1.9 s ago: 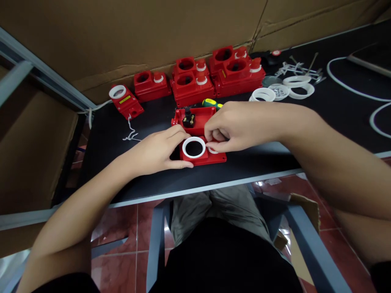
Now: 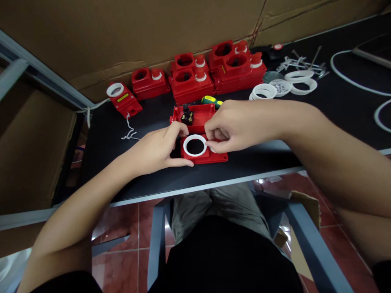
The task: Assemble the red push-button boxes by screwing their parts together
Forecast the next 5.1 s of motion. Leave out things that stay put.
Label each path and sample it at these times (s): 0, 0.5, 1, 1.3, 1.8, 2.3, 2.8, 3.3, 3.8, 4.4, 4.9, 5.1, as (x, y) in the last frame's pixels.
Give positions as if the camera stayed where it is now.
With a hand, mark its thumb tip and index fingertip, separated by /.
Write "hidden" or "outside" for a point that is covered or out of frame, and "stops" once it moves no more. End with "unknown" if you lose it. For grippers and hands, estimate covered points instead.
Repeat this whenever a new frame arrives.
right hand: (209, 145)/(220, 146) (209, 140)/(225, 145) (202, 151)/(218, 146) (200, 152)/(216, 146) (205, 150)/(216, 146) (211, 149)/(217, 146) (210, 141)/(221, 144) (207, 149)/(220, 146) (213, 142)/(222, 145) (201, 155)/(217, 144) (204, 151)/(218, 145) (209, 149)/(218, 145)

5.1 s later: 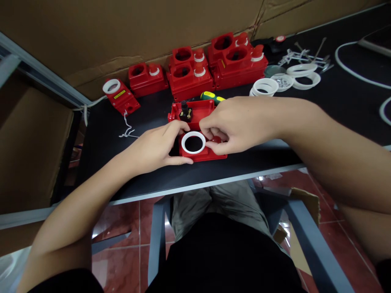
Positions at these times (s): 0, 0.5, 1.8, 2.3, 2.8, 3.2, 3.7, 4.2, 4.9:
left hand: (194, 163)/(187, 136) (192, 163)/(186, 138) (190, 161)/(176, 145) (192, 162)/(185, 139) (192, 162)/(184, 139) (192, 162)/(184, 139) (193, 162)/(183, 139) (194, 163)/(183, 139) (194, 166)/(181, 142)
right hand: (208, 146)/(217, 143) (210, 137)/(220, 141) (211, 142)/(218, 141) (202, 145)/(216, 141) (204, 149)/(216, 142) (208, 135)/(218, 139) (197, 153)/(207, 138) (193, 155)/(198, 136) (203, 159)/(194, 141)

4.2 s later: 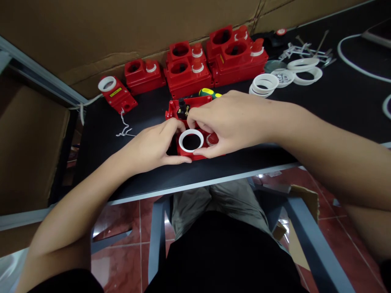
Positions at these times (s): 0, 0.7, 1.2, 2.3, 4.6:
white plastic threaded ring: (191, 141) (192, 145) (273, 59) (264, 80) (264, 80)
red box cover with knob: (201, 146) (202, 150) (202, 150) (196, 142) (177, 101)
smartphone: (378, 33) (378, 33) hidden hidden (345, 54)
left hand: (192, 162)/(182, 137) (193, 165)/(179, 141) (191, 165)/(184, 141) (186, 154)/(179, 129) (170, 116)/(163, 91)
right hand: (191, 154)/(197, 134) (201, 158)/(192, 140) (266, 73)/(277, 56) (269, 72)/(272, 61) (284, 95)/(335, 43)

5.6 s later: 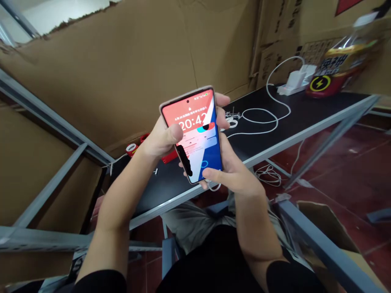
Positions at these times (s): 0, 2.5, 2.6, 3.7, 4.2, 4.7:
right hand: (194, 170)/(192, 123) (184, 159)/(196, 133) (185, 158)/(195, 126) (185, 168)/(194, 141) (175, 179)/(191, 142) (197, 160)/(193, 138)

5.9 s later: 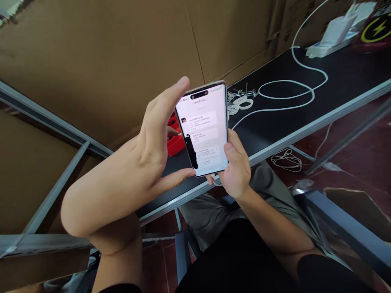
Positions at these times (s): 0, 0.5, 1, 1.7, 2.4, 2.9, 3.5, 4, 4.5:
smartphone: (205, 130) (211, 128) (215, 130) stops
left hand: (188, 169)/(201, 68) (193, 143)/(210, 66) (179, 126)/(216, 91) (185, 111)/(228, 100) (181, 113)/(222, 92) (189, 113)/(217, 92) (181, 114)/(224, 100) (186, 120)/(220, 97) (194, 127)/(221, 90)
right hand: (218, 141)/(205, 128) (217, 151)/(210, 135) (225, 153)/(214, 140) (220, 158)/(214, 145) (221, 158)/(213, 145) (220, 155)/(217, 143) (227, 154)/(216, 143) stops

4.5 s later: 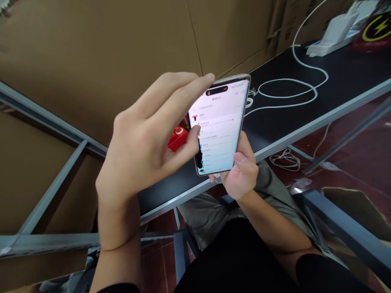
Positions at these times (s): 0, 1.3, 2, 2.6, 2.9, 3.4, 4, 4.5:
left hand: (195, 125)/(224, 86) (193, 130)/(233, 83) (201, 130)/(231, 83) (200, 130)/(236, 83) (200, 130)/(236, 83) (200, 132)/(237, 85) (196, 130)/(238, 85) (203, 134)/(233, 81)
right hand: (230, 151)/(218, 141) (228, 150)/(217, 137) (226, 151)/(218, 137) (227, 150)/(218, 137) (228, 148)/(217, 135) (226, 145)/(218, 135) (219, 150)/(217, 136) (219, 150)/(218, 134)

